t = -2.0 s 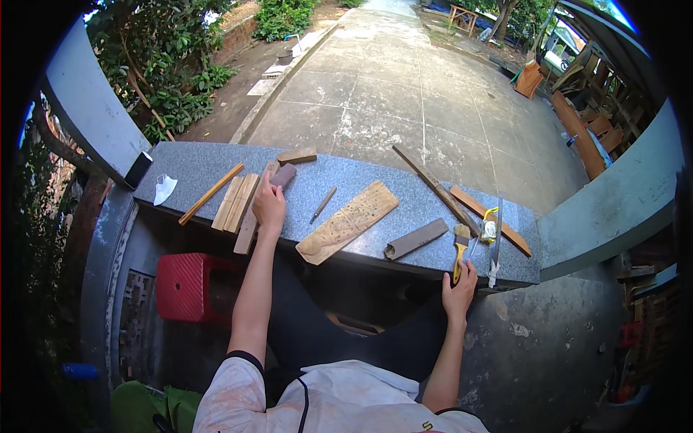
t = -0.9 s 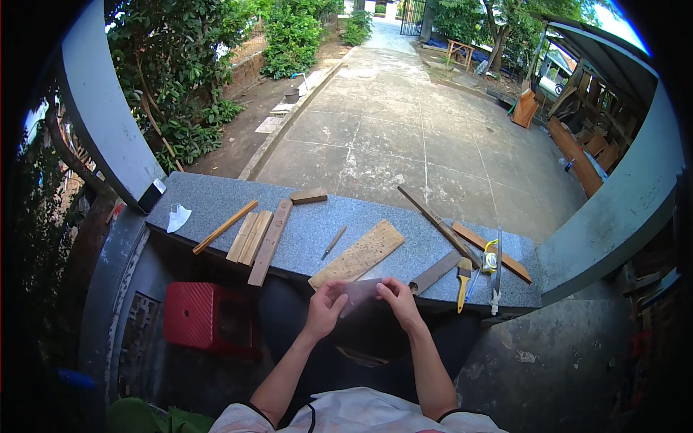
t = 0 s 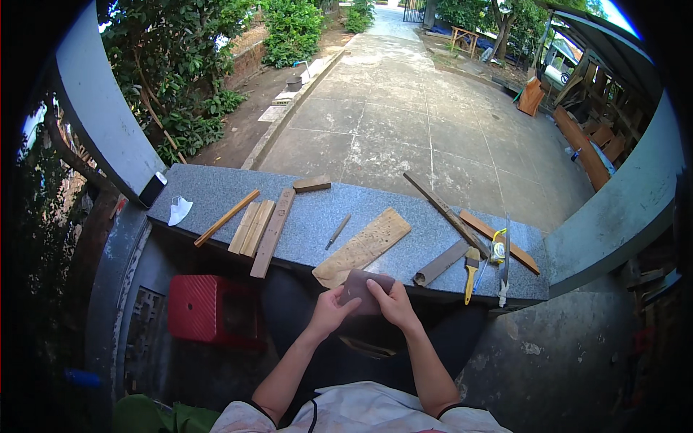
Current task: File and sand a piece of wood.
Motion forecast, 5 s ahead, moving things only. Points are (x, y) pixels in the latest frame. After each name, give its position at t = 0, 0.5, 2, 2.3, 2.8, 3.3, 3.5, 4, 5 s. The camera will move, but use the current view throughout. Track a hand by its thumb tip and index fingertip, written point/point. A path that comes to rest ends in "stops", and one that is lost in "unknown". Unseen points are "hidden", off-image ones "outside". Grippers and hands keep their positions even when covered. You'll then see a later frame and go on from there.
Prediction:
folded brown sandpaper: (366, 291) (377, 249) (362, 243) (352, 249) (387, 222) (350, 238) (374, 220) (371, 235) (359, 254)
left hand: (359, 301)/(358, 288) (346, 288)/(323, 255) (343, 287)/(313, 254) (321, 280)/(313, 280) (331, 275)/(334, 274) (335, 281)/(332, 277) (337, 280)/(333, 278) (329, 278)/(327, 273) (332, 283)/(313, 258)
right hand: (369, 283)/(364, 280) (367, 259)/(365, 246) (348, 257)/(352, 235) (342, 263)/(345, 241) (356, 241)/(362, 221) (347, 255)/(343, 240) (363, 235)/(363, 227) (364, 248)/(360, 241) (355, 267)/(356, 245)

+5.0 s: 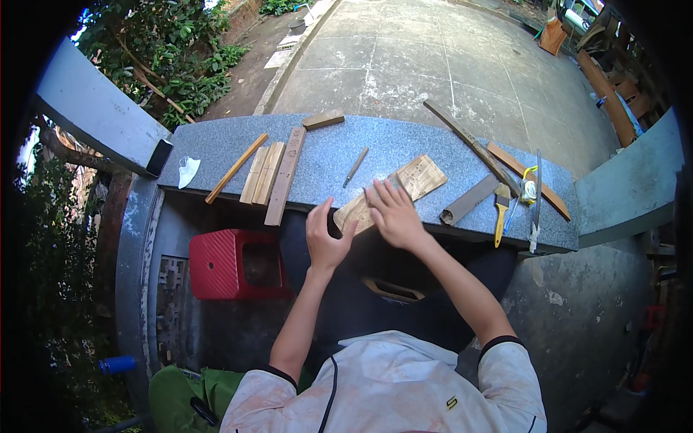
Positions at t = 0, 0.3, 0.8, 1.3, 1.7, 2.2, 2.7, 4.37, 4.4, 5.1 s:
folded brown sandpaper: (382, 188) (386, 187) (418, 174) (383, 198) (384, 192) (392, 183) (397, 160) (402, 178) (403, 178) (381, 168)
left hand: (354, 222)/(331, 197) (377, 276)/(226, 182) outside/(142, 276) (364, 429)/(159, 279) (368, 218)/(297, 175) (352, 220)/(350, 217) (353, 221)/(345, 211) (360, 230)/(338, 208) (360, 233)/(344, 209) (348, 228)/(349, 211)
right hand: (378, 203)/(378, 179) (380, 207)/(377, 183) (395, 197)/(395, 174) (377, 215)/(373, 192) (381, 210)/(377, 187) (381, 200)/(378, 177) (389, 185)/(382, 170) (388, 198)/(390, 174) (387, 198)/(389, 174) (371, 196)/(367, 176)

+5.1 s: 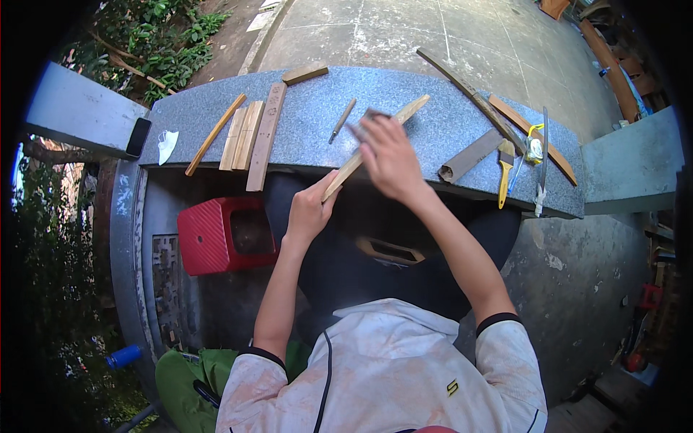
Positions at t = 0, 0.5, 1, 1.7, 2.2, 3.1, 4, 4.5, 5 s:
folded brown sandpaper: (368, 122) (367, 116) (391, 133) (407, 116) (376, 160) (384, 149) (381, 136) (378, 121) (383, 140)
wide light wooden plank: (375, 147) (369, 141) (376, 158) (384, 156) (386, 155) (387, 152) (384, 149) (381, 145) (383, 155)
left hand: (336, 190)/(336, 171) (335, 180)/(334, 168) (339, 199)/(343, 174) (349, 198)/(348, 173) (351, 200)/(347, 172) (351, 200)/(347, 169) (348, 186)/(345, 177) (343, 188)/(340, 177) (329, 198)/(337, 173)
right hand: (359, 153)/(353, 132) (358, 135)/(357, 117) (382, 149)/(378, 132) (385, 141)/(383, 118) (375, 178)/(369, 153) (373, 170)/(373, 143) (374, 161)/(371, 133) (378, 142)/(375, 130) (377, 160)/(369, 136)

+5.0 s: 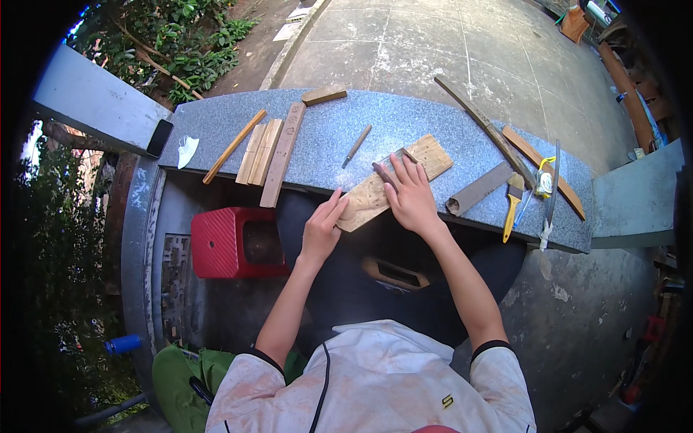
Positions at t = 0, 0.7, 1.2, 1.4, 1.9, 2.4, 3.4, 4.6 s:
folded brown sandpaper: (394, 167) (396, 155) (385, 164) (411, 143) (408, 145) (416, 134) (373, 177) (401, 127)
left hand: (338, 220)/(348, 196) (350, 214)/(344, 202) (350, 214)/(341, 198) (353, 212)/(344, 194) (355, 212)/(347, 194) (361, 209)/(352, 188) (348, 218)/(338, 201) (368, 214)/(363, 208)
right hand: (387, 186)/(381, 162) (379, 178)/(380, 155) (379, 185)/(374, 159) (396, 162)/(399, 142) (400, 161)/(397, 153) (411, 144)/(409, 137) (366, 198)/(363, 169) (393, 136)/(389, 105)

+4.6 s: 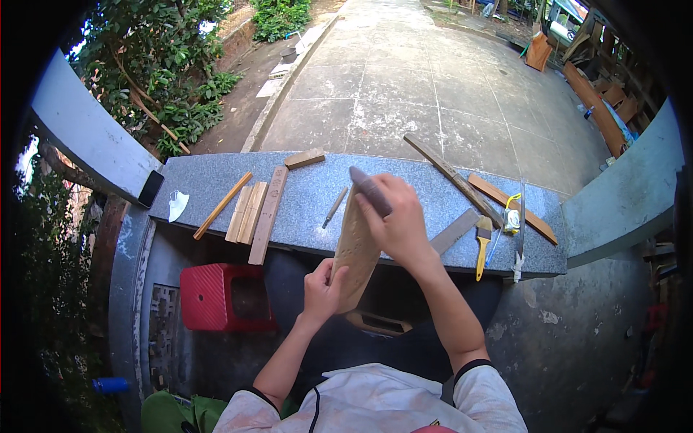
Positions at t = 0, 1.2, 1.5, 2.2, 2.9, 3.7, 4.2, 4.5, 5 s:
folded brown sandpaper: (370, 191) (380, 224) (378, 224) (390, 236) (343, 225) (370, 218) (340, 243) (348, 218) (361, 206)
wide light wooden plank: (358, 247) (337, 260) (339, 260) (323, 247) (343, 240) (350, 256) (354, 251) (343, 245) (342, 241)
left hand: (347, 269)/(342, 264) (337, 256)/(328, 259) (343, 261)/(333, 263) (317, 246)/(313, 249) (353, 251)/(344, 232) (347, 277)/(347, 268) (347, 271)/(344, 260) (343, 262)/(342, 251) (343, 260)/(340, 247)
right hand: (364, 199)/(359, 172) (376, 234)/(371, 203) (375, 235)/(369, 205) (383, 244)/(379, 223) (334, 240)/(332, 211) (364, 229)/(354, 227) (349, 243)/(334, 242) (357, 218)/(342, 222) (360, 208)/(348, 212)

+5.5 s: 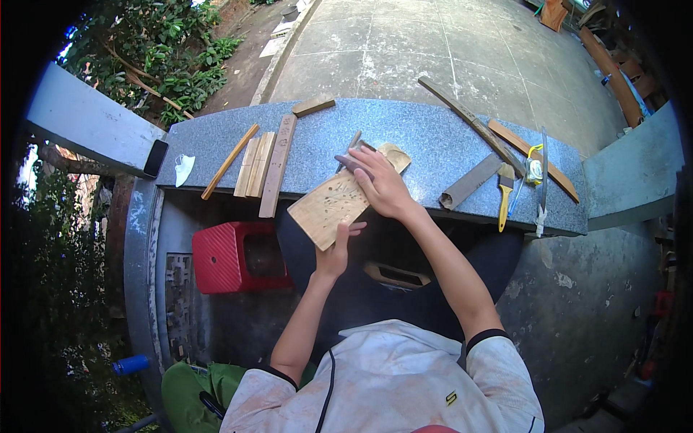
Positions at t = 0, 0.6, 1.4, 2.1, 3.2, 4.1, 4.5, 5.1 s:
folded brown sandpaper: (356, 160) (379, 161) (381, 177) (365, 187) (410, 156) (410, 158) (411, 158) (378, 179)
wide light wooden plank: (346, 196) (371, 192) (381, 187) (384, 181) stops
left hand: (344, 221)/(350, 208) (339, 231)/(340, 227) (343, 218)/(348, 218) (348, 212)/(353, 213) (345, 228)/(349, 225) (354, 233)/(341, 208) (348, 230)/(342, 212) (358, 236)/(343, 212)
right hand: (358, 170)/(349, 155) (366, 181)/(363, 163) (364, 197)/(373, 165) (356, 207)/(359, 176) (387, 180)/(400, 150) unknown

